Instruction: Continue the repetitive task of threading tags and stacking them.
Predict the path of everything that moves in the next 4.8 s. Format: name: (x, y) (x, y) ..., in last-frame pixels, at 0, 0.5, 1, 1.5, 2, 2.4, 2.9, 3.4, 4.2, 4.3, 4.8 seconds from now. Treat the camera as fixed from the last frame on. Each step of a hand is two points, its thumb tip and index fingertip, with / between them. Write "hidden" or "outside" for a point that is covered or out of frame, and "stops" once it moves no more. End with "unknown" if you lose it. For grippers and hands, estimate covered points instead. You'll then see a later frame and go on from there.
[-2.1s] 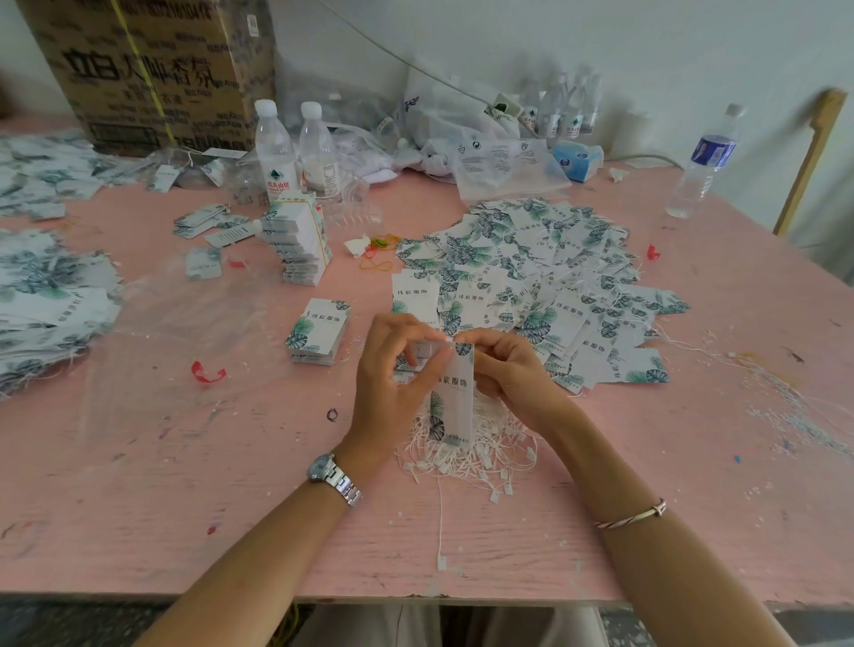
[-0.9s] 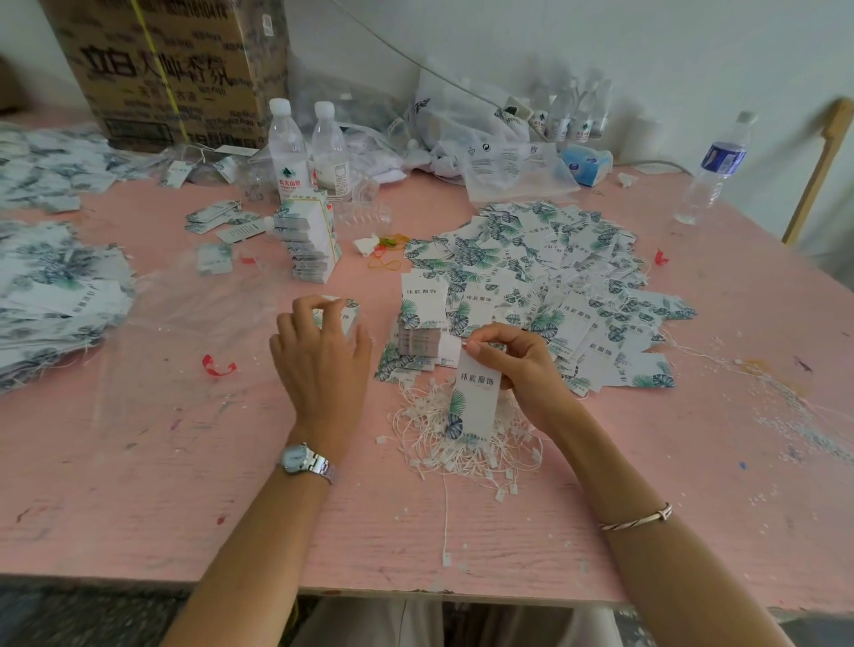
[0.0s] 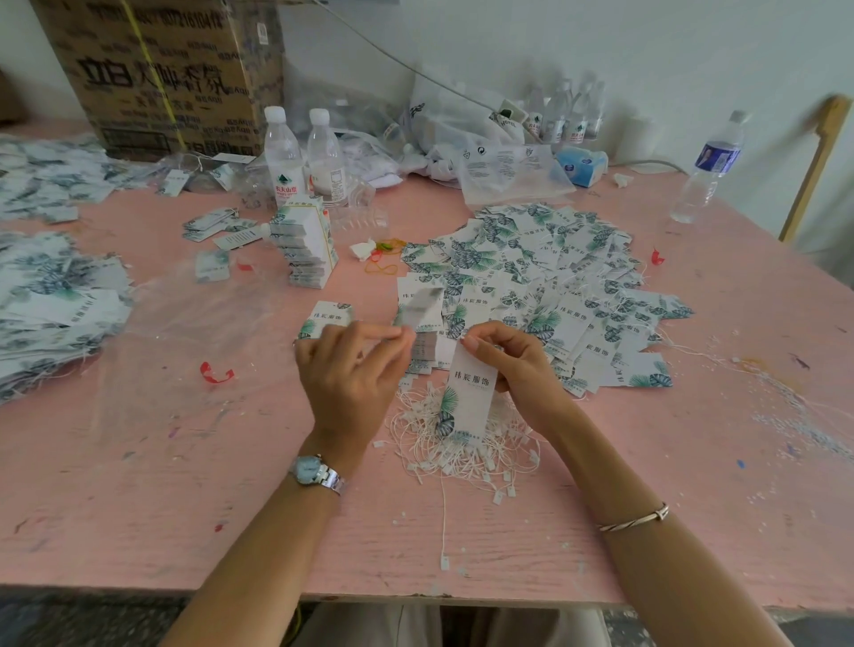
white leaf-print hang tag: (467, 394) (478, 392) (483, 391) (487, 391) (472, 415) (461, 397) (459, 406) (450, 409) (454, 424) stops
white leaf-print hang tag: (419, 311) (464, 345) (463, 348) (465, 357) (446, 388) (438, 383) (429, 379) (428, 372) (448, 381) stops
thin white tag string: (463, 339) (487, 325) (486, 328) (483, 330) (460, 350) (455, 340) (454, 340) (454, 335) (463, 339) (464, 341) (459, 345)
left hand: (406, 323)/(398, 332) (458, 357)/(448, 362) (460, 371)/(452, 374) (484, 402)/(460, 373) (451, 353)/(447, 342) (428, 344)/(424, 344) (419, 332)/(418, 331) (424, 335)/(429, 318) (451, 350)/(450, 339) (451, 350)/(450, 339) (453, 355)/(452, 346)
right hand: (463, 337)/(466, 345) (484, 332)/(477, 328) (486, 334)/(482, 331) (484, 336)/(479, 334) (462, 352)/(458, 356) (480, 340)/(474, 340) (493, 329)/(488, 324) (485, 340)/(476, 320) (480, 334)/(469, 322) (480, 334)/(469, 330) (463, 344)/(458, 348)

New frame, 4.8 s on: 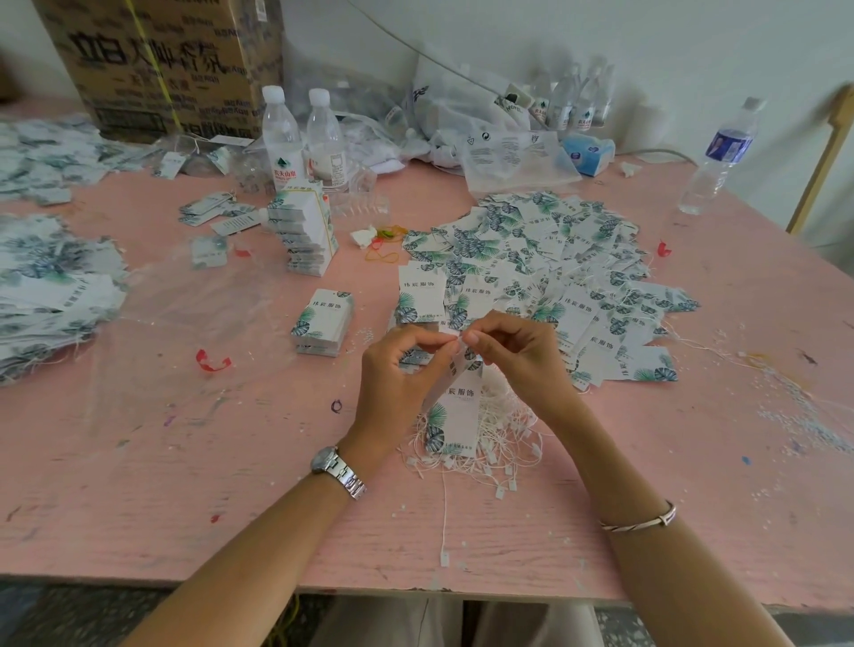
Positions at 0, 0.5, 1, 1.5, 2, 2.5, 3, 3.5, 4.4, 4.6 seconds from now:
white leaf-print hang tag: (456, 418) (455, 418) (454, 421) (454, 423) (449, 428) (446, 428) (464, 380) (451, 373) (563, 290) (582, 309)
white leaf-print hang tag: (452, 374) (460, 373) (463, 380) (461, 384) (459, 386) (459, 383) (462, 363) (457, 347) (563, 281) (582, 300)
thin white tag string: (462, 336) (462, 344) (466, 347) (465, 352) (462, 352) (470, 333) (508, 315) (505, 314) hidden hidden
left hand: (456, 346)/(455, 336) (459, 351)/(458, 345) (465, 352)/(458, 352) (463, 356)/(455, 355) (461, 356)/(455, 353) (469, 347)/(460, 333) (485, 385)/(460, 324) (443, 344)/(452, 313) (435, 333)/(435, 326) (442, 339)/(442, 338)
right hand: (465, 335)/(460, 339) (466, 339)/(464, 341) (469, 340)/(471, 350) (465, 345)/(466, 354) (461, 347)/(463, 354) (476, 324)/(473, 333) (535, 293)/(529, 300) (533, 299)/(529, 300) (577, 300)/(572, 294) (587, 312)/(597, 299)

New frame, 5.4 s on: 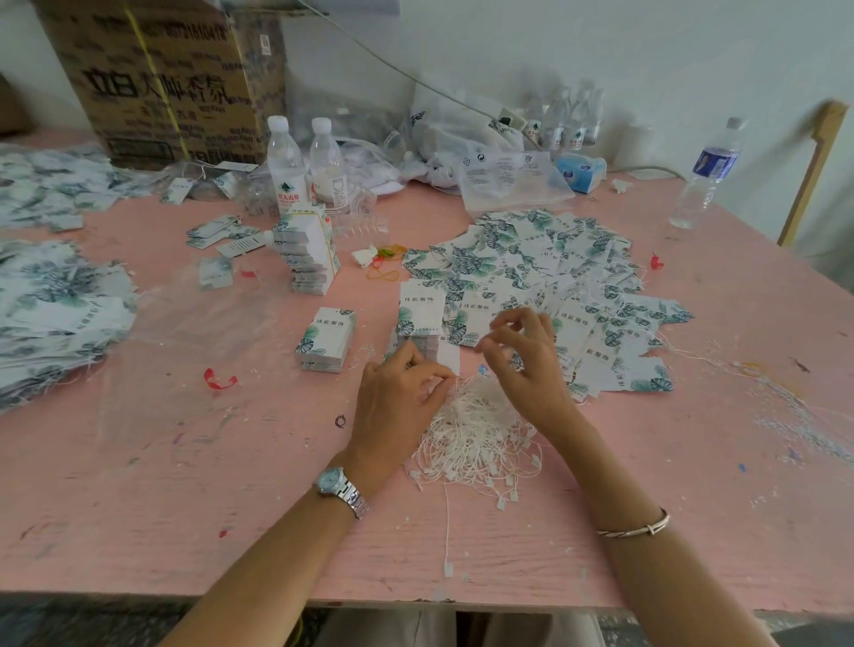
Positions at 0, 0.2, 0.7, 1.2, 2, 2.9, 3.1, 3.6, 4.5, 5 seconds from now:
white leaf-print hang tag: (420, 310) (420, 310) (420, 310) (420, 310) (420, 310) (420, 310) (420, 311) (416, 312) (457, 362) (458, 380)
thin white tag string: (455, 378) (450, 367) (464, 346) (500, 338) (447, 365) (461, 348) (460, 347) (461, 344) (472, 345) (478, 337)
left hand: (453, 381)/(450, 371) (444, 363)/(441, 356) (425, 350)/(423, 353) (440, 354)/(433, 358) (446, 359)/(437, 364) (405, 334)/(403, 330) (407, 338)/(405, 331) (411, 327)/(406, 318) (447, 351)/(439, 345) (455, 363)/(436, 385)
right hand: (476, 341)/(475, 351) (450, 370)/(449, 371) (492, 335)/(490, 343) (558, 329)/(563, 347) (448, 364)/(447, 364) (464, 350)/(465, 353) (464, 350)/(465, 354) (469, 343)/(468, 347) (476, 348)/(473, 346) (478, 343)/(473, 338)

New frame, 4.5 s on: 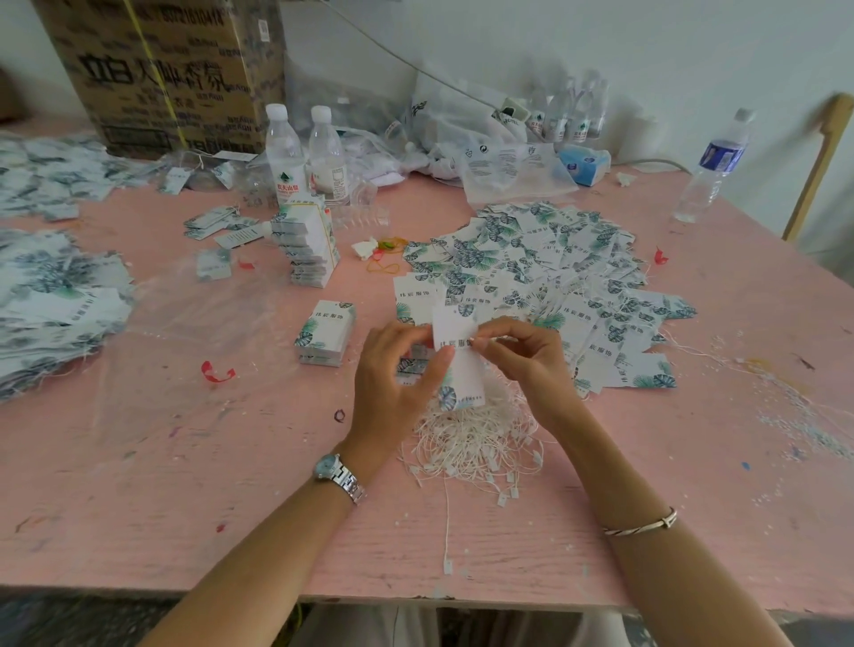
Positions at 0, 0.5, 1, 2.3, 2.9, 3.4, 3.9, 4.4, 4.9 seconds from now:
white leaf-print hang tag: (458, 358) (459, 376) (463, 386) (452, 386) (458, 393) stops
left hand: (447, 346)/(439, 339) (456, 358)/(436, 380) (464, 359)/(440, 388) (453, 345)/(446, 344) (453, 345)/(445, 343) (327, 331)/(294, 325) (318, 327)/(286, 333) (307, 320)/(282, 328) (299, 311)/(300, 332)
right hand: (477, 343)/(475, 341) (480, 338)/(475, 333) (486, 360)/(474, 340) (484, 322)/(455, 311) (462, 348)/(458, 344) (469, 343)/(469, 346) stops

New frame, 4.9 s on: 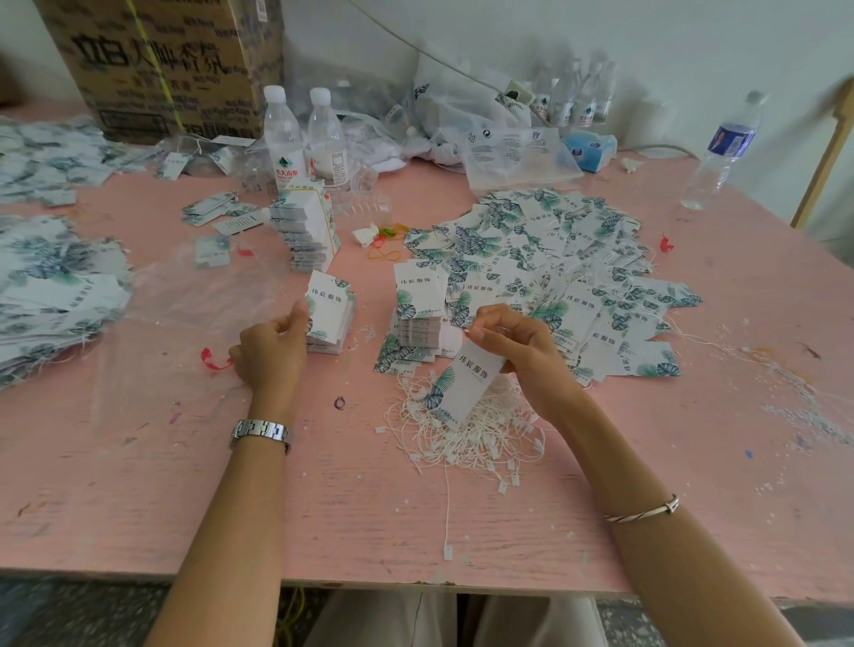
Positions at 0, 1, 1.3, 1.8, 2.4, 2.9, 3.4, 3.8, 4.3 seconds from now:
white leaf-print hang tag: (462, 383) (463, 381) (469, 372) (482, 377) (486, 377) (481, 378) (466, 388) (465, 394) (470, 389)
white leaf-print hang tag: (327, 306) (340, 272) (443, 322) (471, 343) (472, 353) (473, 358) (467, 369) (458, 370) (471, 360)
thin white tag string: (467, 331) (468, 326) (481, 319) (497, 312) (493, 318) (486, 322) (467, 335) (452, 328) (457, 321)
left hand: (299, 298)/(300, 320) (317, 277)/(328, 298) (418, 313)/(417, 335) (441, 333)/(435, 353) (452, 342)/(426, 367) (450, 331)/(429, 339) (458, 331)/(452, 325) (418, 318)/(416, 325) (414, 314)/(419, 318)
right hand: (468, 330)/(472, 334) (469, 323)/(471, 329) (480, 318)/(482, 321) (495, 331)/(492, 316) (494, 340)/(484, 322) (485, 339)/(482, 326) (467, 337)/(460, 332) (492, 317)/(473, 319) (511, 315)/(483, 320)

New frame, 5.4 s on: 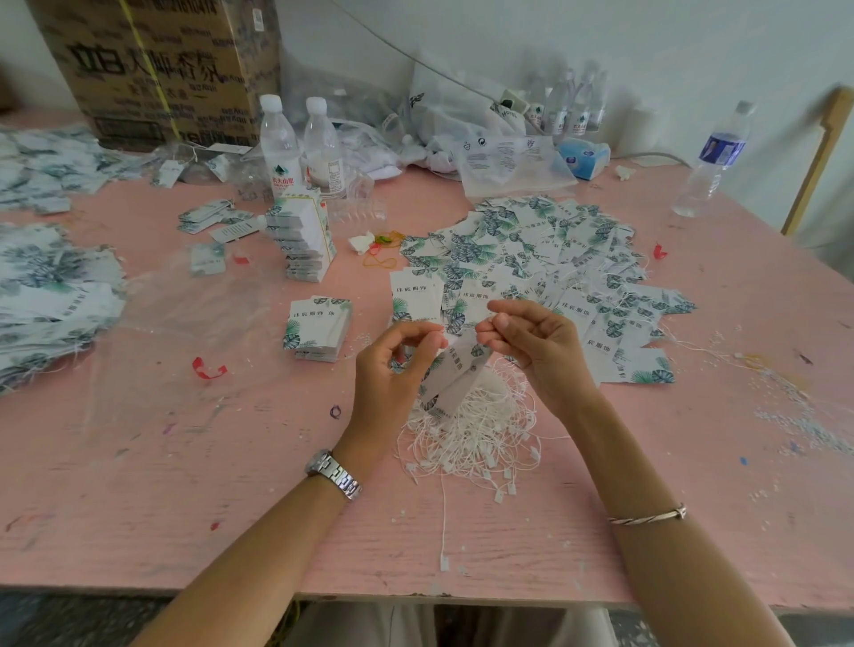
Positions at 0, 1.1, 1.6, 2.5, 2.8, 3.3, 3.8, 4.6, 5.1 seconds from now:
thin white tag string: (463, 335) (464, 341) (461, 338) (458, 342) (459, 345) (453, 353) (452, 354) (450, 353) (471, 331)
left hand: (439, 334)/(441, 327) (457, 349)/(455, 345) (455, 351)/(453, 350) (454, 348)/(457, 346) (460, 350)/(463, 353) (458, 354)/(455, 360) (456, 355)/(454, 361) (457, 352)/(446, 357) (484, 377)/(463, 328)
right hand: (499, 322)/(489, 304) (468, 333)/(469, 340) (467, 326)/(466, 341) (463, 332)/(471, 347) (460, 338)/(464, 351) (455, 344)/(459, 357) (453, 346)/(458, 358) (451, 344)/(454, 356) (474, 325)/(469, 342)

